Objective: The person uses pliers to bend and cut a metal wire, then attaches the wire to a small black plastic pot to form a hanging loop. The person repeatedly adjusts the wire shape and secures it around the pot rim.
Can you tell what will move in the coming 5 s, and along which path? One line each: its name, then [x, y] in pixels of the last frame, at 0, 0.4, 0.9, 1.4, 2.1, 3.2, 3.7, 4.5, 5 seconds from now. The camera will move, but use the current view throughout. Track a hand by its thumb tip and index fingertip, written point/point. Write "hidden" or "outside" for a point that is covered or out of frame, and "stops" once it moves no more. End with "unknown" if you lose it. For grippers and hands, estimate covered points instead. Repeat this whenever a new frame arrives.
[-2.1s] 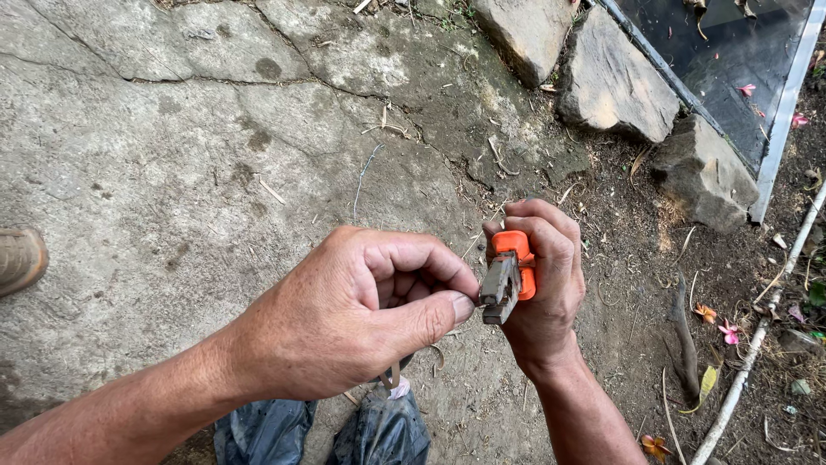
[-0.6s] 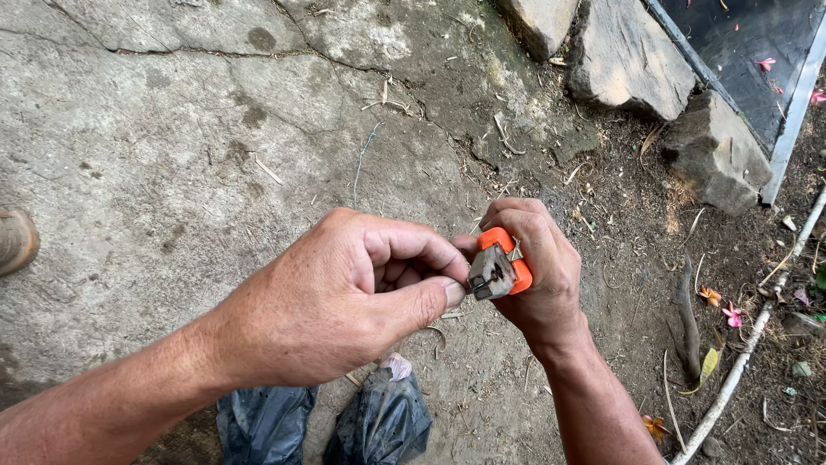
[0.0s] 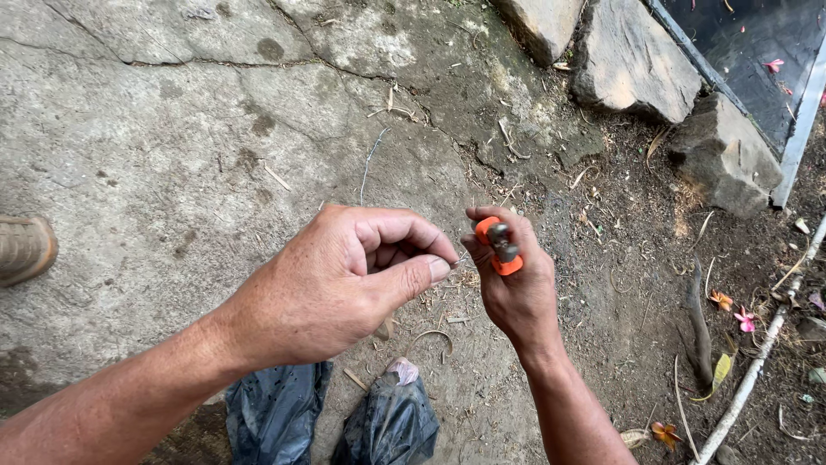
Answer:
orange-handled pliers: [499, 245] [447, 274] [452, 290] stops
small black pot with bamboo handles: [379, 323] [377, 296] [375, 263] [376, 274] [333, 258] [395, 274] [399, 262] hidden hidden
thin metal wire hook: [454, 266] [437, 231] [445, 246] [453, 258] [452, 263] [432, 240] hidden hidden [454, 252]
left hand: [430, 273]/[448, 273] [419, 241]/[432, 238] [431, 253]/[440, 243] [436, 266]/[440, 254] [438, 284]/[440, 259] [427, 256]/[430, 219] [436, 260]/[445, 234] [442, 270]/[452, 246] [438, 272]/[452, 235]
right hand: [467, 244]/[476, 215] [455, 286]/[457, 265] [466, 257]/[457, 246] [459, 261]/[460, 259] [458, 265]/[462, 258] [470, 260]/[477, 235] [469, 257]/[498, 232] [471, 256]/[489, 236] [472, 253]/[486, 245]

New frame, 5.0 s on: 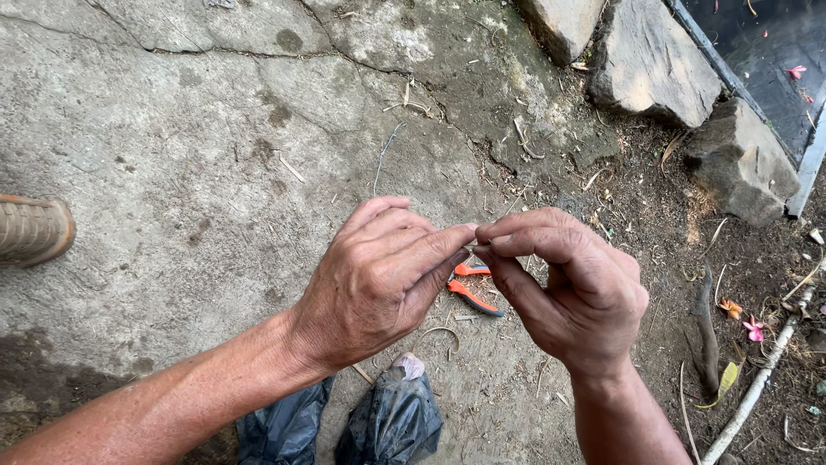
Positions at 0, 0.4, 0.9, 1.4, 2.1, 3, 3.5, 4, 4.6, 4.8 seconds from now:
small black pot with bamboo handles: hidden hidden hidden hidden hidden [360, 237] [359, 246] [387, 243] [421, 239] [420, 180]
thin metal wire hook: [471, 248] [472, 249] [478, 260] [480, 255] [473, 251] [481, 264] [495, 273] [491, 254] [456, 202] [455, 158]
left hand: [453, 268]/[470, 231] [467, 267]/[464, 252] [478, 278]/[470, 272] [462, 266]/[461, 246] [445, 268]/[473, 219] [452, 285]/[480, 237] [463, 290]/[494, 246] [465, 273]/[473, 248] [445, 220]/[452, 204] [445, 171]/[450, 155]
right hand: [488, 249]/[504, 242] [472, 251]/[501, 253] [470, 274]/[496, 289] [493, 282]/[498, 271] [481, 275]/[481, 261] [509, 286]/[483, 269] [514, 296]/[494, 281] [520, 283]/[496, 265] [459, 259]/[475, 219] [432, 257]/[459, 221]

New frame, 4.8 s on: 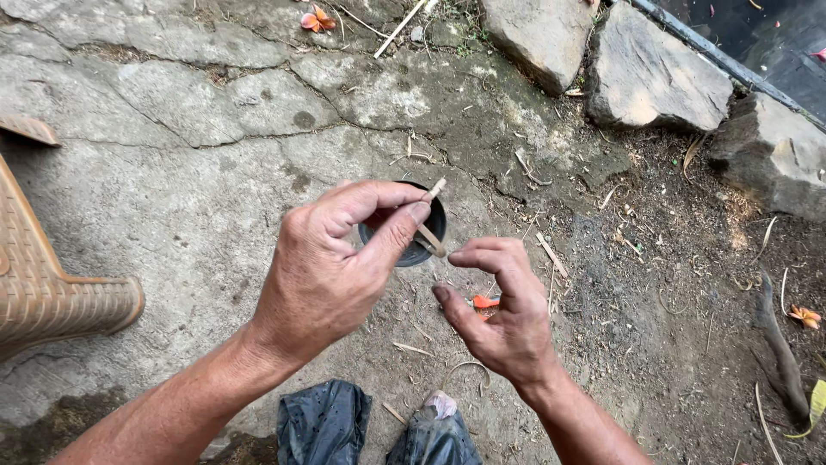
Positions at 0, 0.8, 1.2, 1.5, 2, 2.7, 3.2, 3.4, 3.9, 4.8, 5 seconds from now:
small black pot with bamboo handles: [403, 227] [410, 97] [420, 140] [435, 184] [442, 236] [439, 223] [417, 264] [413, 269] [410, 276] [395, 300] [395, 298]
thin metal wire hook: [434, 204] [395, 19] [424, 41] hidden hidden hidden [403, 144] [395, 144] [382, 145] [364, 140] [365, 145]
left hand: [422, 218]/[426, 203] [399, 44]/[399, 28] [425, 66]/[424, 49] [439, 115]/[436, 94] [419, 230]/[402, 188] [432, 231]/[385, 176] [377, 118]/[393, 106] [373, 126]/[390, 127] [371, 141]/[387, 142] [364, 149]/[381, 152] [364, 154]/[381, 156]
right hand: [437, 292]/[456, 256] [395, 201]/[448, 115] [383, 213]/[458, 113] [401, 238]/[461, 153] [464, 257]/[456, 187] [436, 260]/[439, 199] [428, 305]/[413, 221] [425, 311]/[412, 223] [422, 318]/[409, 227] [410, 340]/[391, 246] [407, 338]/[393, 242]

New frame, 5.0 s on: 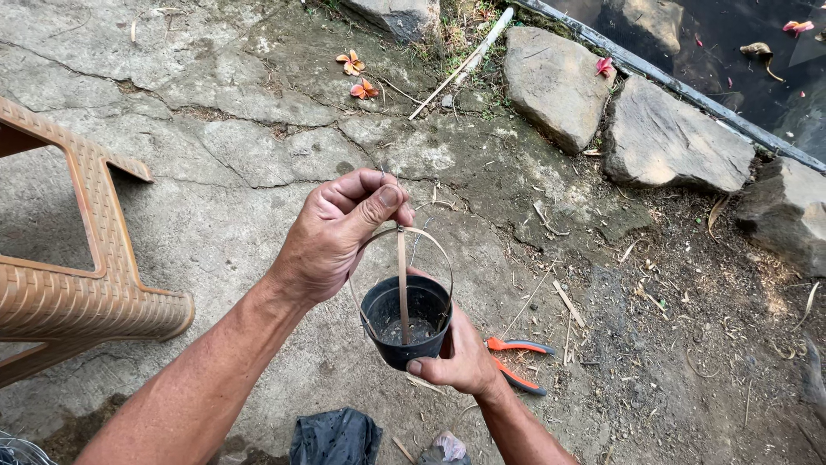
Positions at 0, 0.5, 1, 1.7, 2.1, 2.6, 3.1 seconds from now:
small black pot with bamboo handles: [407, 323] [400, 331] [397, 338] [396, 341] [394, 343] [402, 330] [434, 254]
thin metal wire hook: [388, 187] [382, 195] [380, 220] [374, 196] [372, 209] [371, 174] [459, 145]
left hand: [387, 195]/[402, 197] [377, 199]/[391, 197] [375, 205]/[389, 199] [373, 206]/[388, 192] [359, 193]/[382, 183] [361, 201]/[379, 151] [419, 284]/[394, 187]
right hand: [415, 362]/[411, 276] [413, 373]/[406, 280] [408, 378]/[404, 283] [411, 380]/[407, 289] [412, 382]/[399, 297] [412, 368]/[411, 279] [416, 297]/[440, 235]

